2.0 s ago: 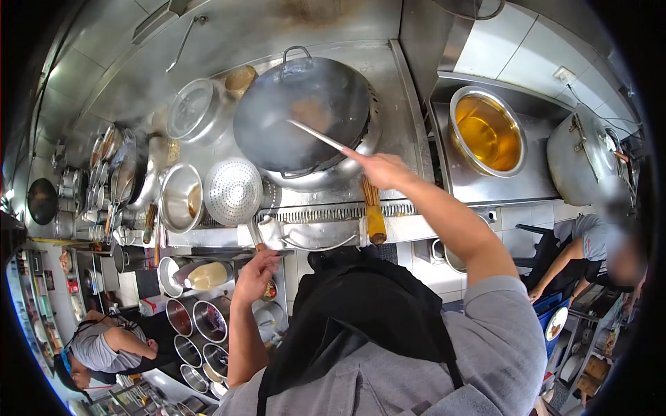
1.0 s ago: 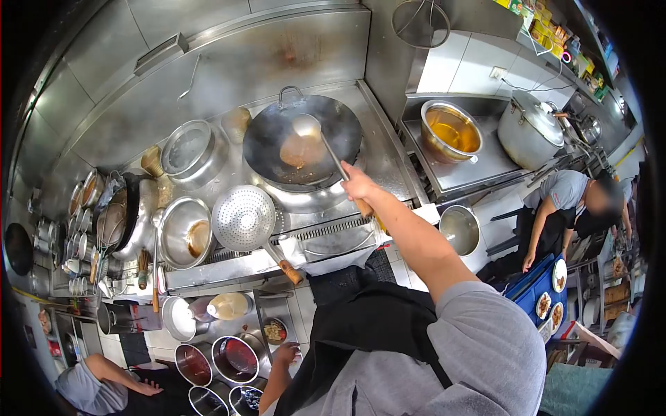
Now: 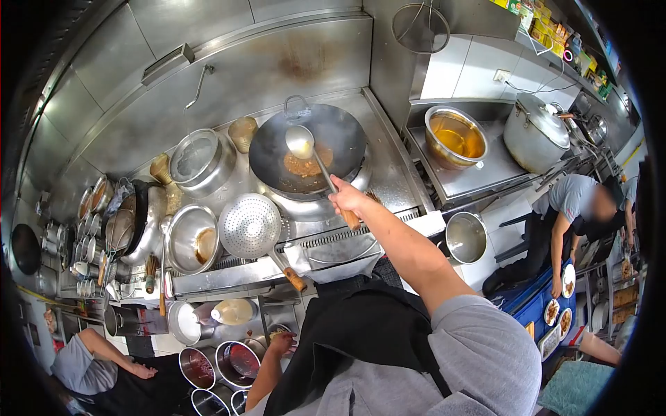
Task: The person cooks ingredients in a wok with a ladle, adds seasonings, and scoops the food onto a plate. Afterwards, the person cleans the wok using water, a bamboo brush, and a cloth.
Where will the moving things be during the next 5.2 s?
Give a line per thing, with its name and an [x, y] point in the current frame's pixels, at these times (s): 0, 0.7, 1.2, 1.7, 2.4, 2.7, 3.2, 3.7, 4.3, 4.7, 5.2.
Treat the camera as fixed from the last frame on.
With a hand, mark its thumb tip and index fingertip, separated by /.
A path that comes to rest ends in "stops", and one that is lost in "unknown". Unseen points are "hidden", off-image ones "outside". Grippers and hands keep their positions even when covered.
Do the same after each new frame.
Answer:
long-handled metal ladle: [319, 164] [342, 162] [336, 159] [342, 172] [345, 158] [340, 171] [348, 154] [348, 167] [356, 148] [338, 164] [354, 143]
left hand: [291, 339]/[297, 332] [294, 343]/[300, 337] [301, 338]/[306, 330] [311, 336]/[316, 327] [306, 353]/[310, 344] [307, 348]/[311, 338] [309, 347]/[312, 337] [308, 348]/[311, 340] [300, 330]/[302, 326] [303, 342]/[308, 336] [311, 342]/[313, 334]
right hand: [330, 197]/[333, 175] [351, 190]/[353, 171] [350, 187]/[348, 168] [367, 199]/[357, 183] [366, 190]/[362, 168] [387, 202]/[370, 179] [368, 185]/[365, 165] [408, 178]/[381, 171] [388, 180]/[377, 155] [370, 195]/[360, 170] [372, 175]/[367, 151]

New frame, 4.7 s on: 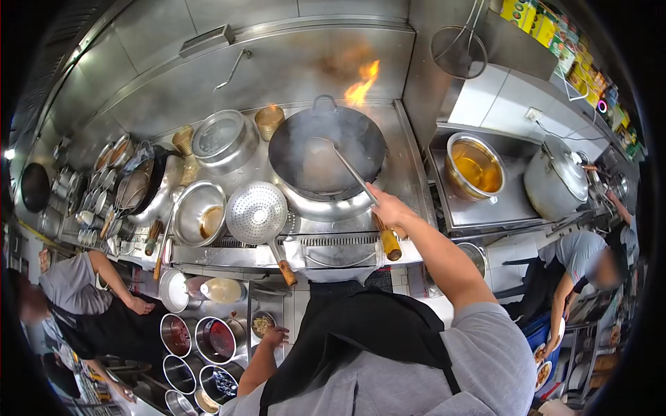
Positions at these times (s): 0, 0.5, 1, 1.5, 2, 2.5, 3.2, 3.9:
long-handled metal ladle: [351, 172] [371, 154] [351, 177] [358, 176] [342, 172] [368, 151] [386, 144] [265, 119]
left hand: [283, 334]/[289, 330] [290, 336]/[294, 329] [277, 357]/[285, 353] [279, 341]/[288, 336] [280, 359]/[279, 357] [290, 323]/[298, 316] [312, 322]/[316, 316] [278, 341]/[282, 336]
right hand: [375, 208]/[372, 182] [382, 189]/[382, 165] [410, 206]/[385, 189] [396, 220]/[384, 197] [361, 207]/[361, 182] [378, 189]/[378, 164] [426, 185]/[413, 162] [263, 119]/[267, 119]

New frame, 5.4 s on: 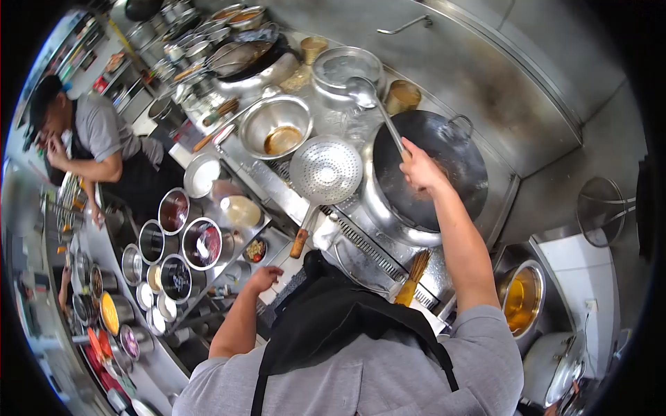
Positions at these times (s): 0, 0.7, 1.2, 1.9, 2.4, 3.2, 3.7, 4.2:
long-handled metal ladle: [388, 123] [230, 178] [212, 179] [208, 178] [211, 183] [216, 175] [418, 193] [430, 223]
left hand: [276, 276]/[282, 273] [206, 212]/[204, 197] [207, 209]/[201, 195] [206, 212]/[202, 196] [205, 212]/[202, 196] [207, 214]/[205, 196] [242, 187]/[245, 170] [314, 215]/[327, 208]
right hand: [401, 169]/[402, 140] [271, 215]/[262, 185] [266, 198]/[240, 182] [262, 182]/[232, 173] [252, 205]/[246, 183] [250, 218]/[246, 191] [412, 279]/[427, 236] [416, 286]/[433, 259]

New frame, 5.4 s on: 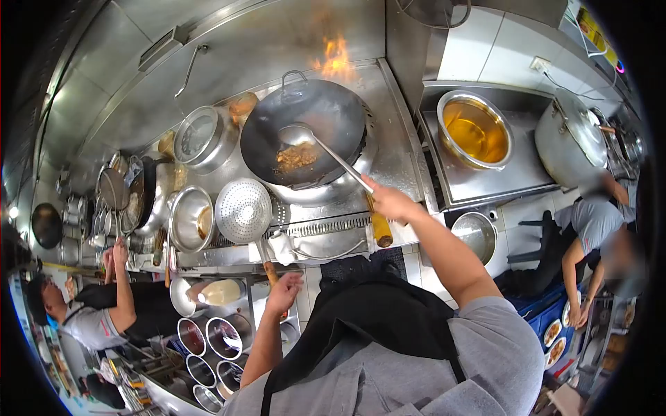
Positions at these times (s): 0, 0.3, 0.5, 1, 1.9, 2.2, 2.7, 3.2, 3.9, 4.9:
long-handled metal ladle: [335, 159] [348, 121] [319, 157] [336, 136] [355, 156] [332, 149] [328, 166] [324, 185] [349, 168] [339, 164]
small steel bowl: outside outside outside outside outside outside outside outside [212, 327] [263, 139]
left hand: [298, 287]/[300, 276] [310, 334]/[314, 327] [295, 345]/[298, 340] [283, 330]/[287, 325] [295, 349]/[291, 342] outside/[303, 414] outside outside [221, 349]/[217, 348] [263, 158]/[262, 154]
right hand: [380, 202]/[369, 172] [375, 175]/[367, 146] [360, 198]/[345, 171] [371, 182]/[361, 147] [403, 195]/[385, 171] [376, 175]/[357, 160] [345, 226]/[325, 211] [348, 211]/[331, 194] [395, 214]/[389, 195] [378, 235]/[377, 202]

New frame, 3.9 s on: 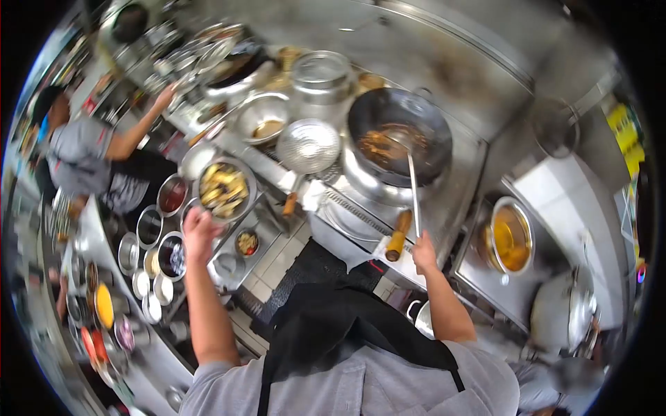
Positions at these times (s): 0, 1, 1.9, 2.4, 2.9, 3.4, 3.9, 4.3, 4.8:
long-handled metal ladle: [413, 185] [416, 174] [422, 168] [434, 171] [433, 183] [405, 156] [402, 152] [419, 174] [407, 171]
black wok: [399, 136] [399, 136] [399, 136] [399, 136] [399, 136] [384, 147] [393, 137] [396, 133] [396, 132]
small steel bowl: [225, 189] [384, 112] [161, 351] outside hidden hidden hidden hidden hidden
left hand: [208, 214]/[205, 211] [369, 124]/[370, 120] [174, 368]/[175, 369] [214, 374]/[212, 373] [353, 170]/[357, 165] [364, 201]/[354, 199] [374, 185]/[365, 186] [388, 174]/[375, 174] [390, 173]/[379, 172]
right hand: [415, 244]/[422, 228] [403, 241]/[421, 219] [418, 206]/[417, 192] [431, 198]/[433, 192] [437, 244]/[448, 216] [414, 217]/[422, 183] [413, 211]/[418, 181] [437, 228]/[439, 197] [430, 229]/[428, 197]

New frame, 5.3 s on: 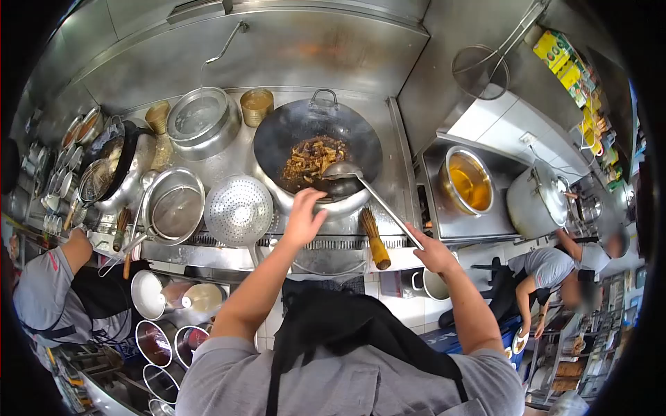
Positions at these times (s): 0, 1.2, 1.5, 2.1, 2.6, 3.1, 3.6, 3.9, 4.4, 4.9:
long-handled metal ladle: [379, 200] [374, 201] [386, 183] [360, 178] [366, 190] [375, 177] [347, 210] [367, 197] [392, 149] [365, 185]
black wok: [317, 149] [318, 145] [322, 181] [322, 167] [318, 182] [322, 150] [320, 161] [315, 162] [326, 155] [322, 149]
white cloth: [273, 251] [305, 200] [307, 257] [311, 238] [311, 254] [319, 234] [315, 210] [296, 210] [301, 217] [302, 219]
left hand: [324, 211]/[321, 195] [309, 184]/[312, 190] [316, 241]/[319, 236] [317, 231]/[319, 229] [318, 244]/[319, 235] [326, 231]/[323, 226] [316, 200]/[320, 204] [299, 202]/[305, 205] [304, 210]/[298, 205] [295, 203]/[308, 209]
right hand: [417, 252]/[410, 221] [421, 251]/[413, 221] [426, 237]/[415, 205] [408, 230]/[389, 199] [409, 247]/[396, 218] [377, 232]/[388, 196] [363, 226]/[364, 224] [381, 218]/[379, 204] [449, 204]/[422, 179] [394, 216]/[385, 202]

